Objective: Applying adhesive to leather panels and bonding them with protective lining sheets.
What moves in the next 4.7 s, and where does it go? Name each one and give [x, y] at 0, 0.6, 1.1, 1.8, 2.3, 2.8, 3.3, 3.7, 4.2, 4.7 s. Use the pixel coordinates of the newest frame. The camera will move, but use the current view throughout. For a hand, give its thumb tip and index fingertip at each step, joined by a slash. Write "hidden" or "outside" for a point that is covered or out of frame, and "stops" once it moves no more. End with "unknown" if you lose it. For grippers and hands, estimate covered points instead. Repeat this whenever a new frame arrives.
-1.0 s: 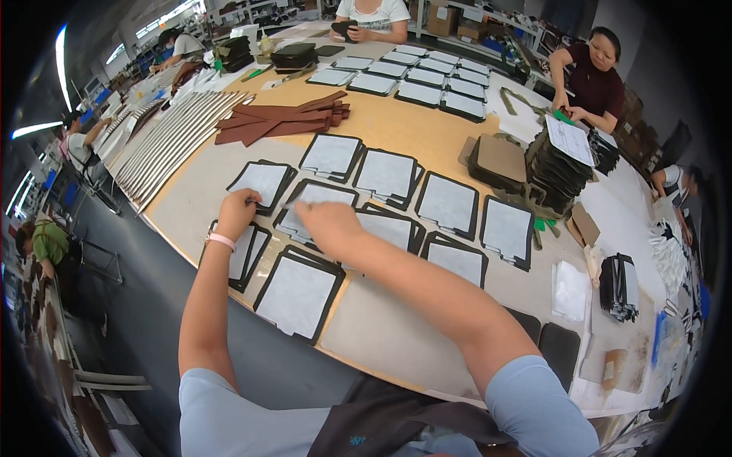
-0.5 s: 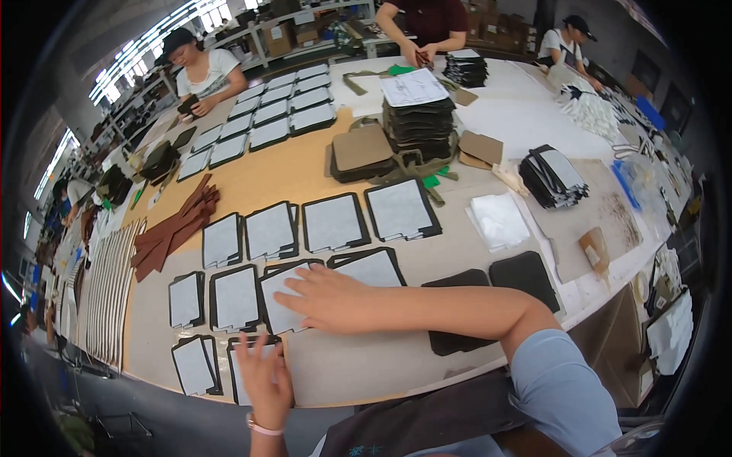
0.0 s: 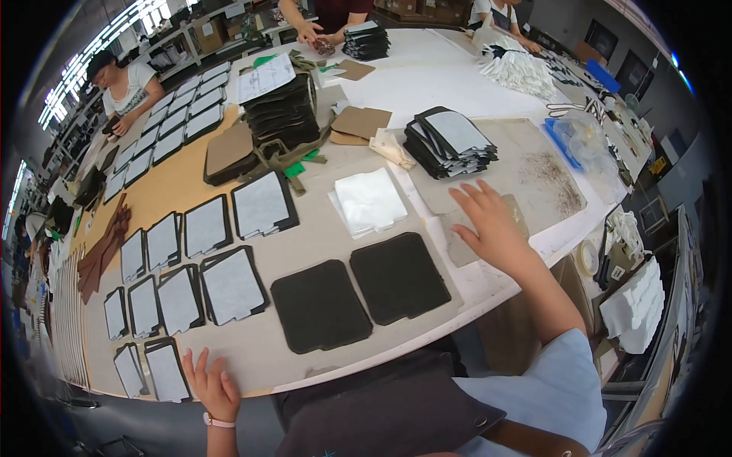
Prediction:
translucent squeeze bottle of amber glue: [514, 217] [498, 229] [500, 214] [473, 201] [476, 198] [470, 203] [474, 215] [484, 234] [513, 302] [499, 317]
left hand: [223, 376]/[219, 362] [217, 372]/[214, 356] [365, 310]/[375, 272] unknown
right hand: [454, 232]/[452, 195] [489, 226]/[496, 199] [525, 203]/[506, 191] [491, 193]/[487, 172] [497, 186]/[486, 172] [487, 188]/[479, 176] [491, 195]/[479, 189] [502, 216]/[486, 206] [534, 309]/[528, 283] [518, 329]/[522, 297]

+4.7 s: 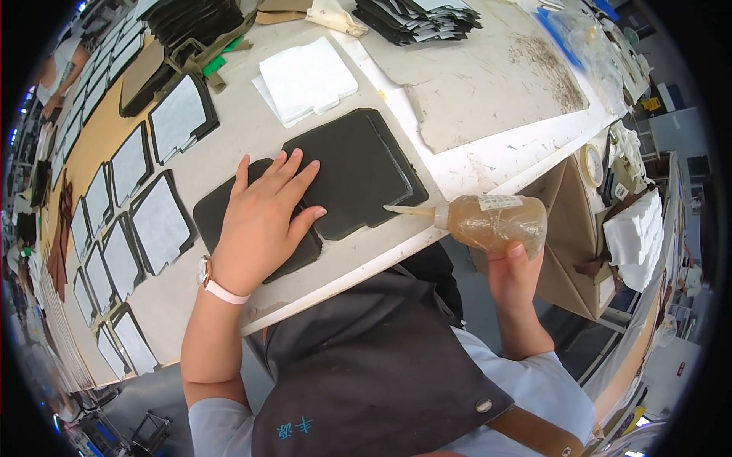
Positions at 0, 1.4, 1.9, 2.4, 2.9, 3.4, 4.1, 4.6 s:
translucent squeeze bottle of amber glue: [492, 223] [462, 149] [415, 160] [396, 72] [375, 83] [408, 130] [360, 116] [431, 128]
right hand: [520, 245]/[521, 198] [474, 159]/[494, 134] [418, 178]/[457, 132] [431, 50]/[413, 38] [395, 56]/[382, 46] [445, 90]/[398, 82] [360, 106]/[342, 45] [463, 94]/[430, 64]

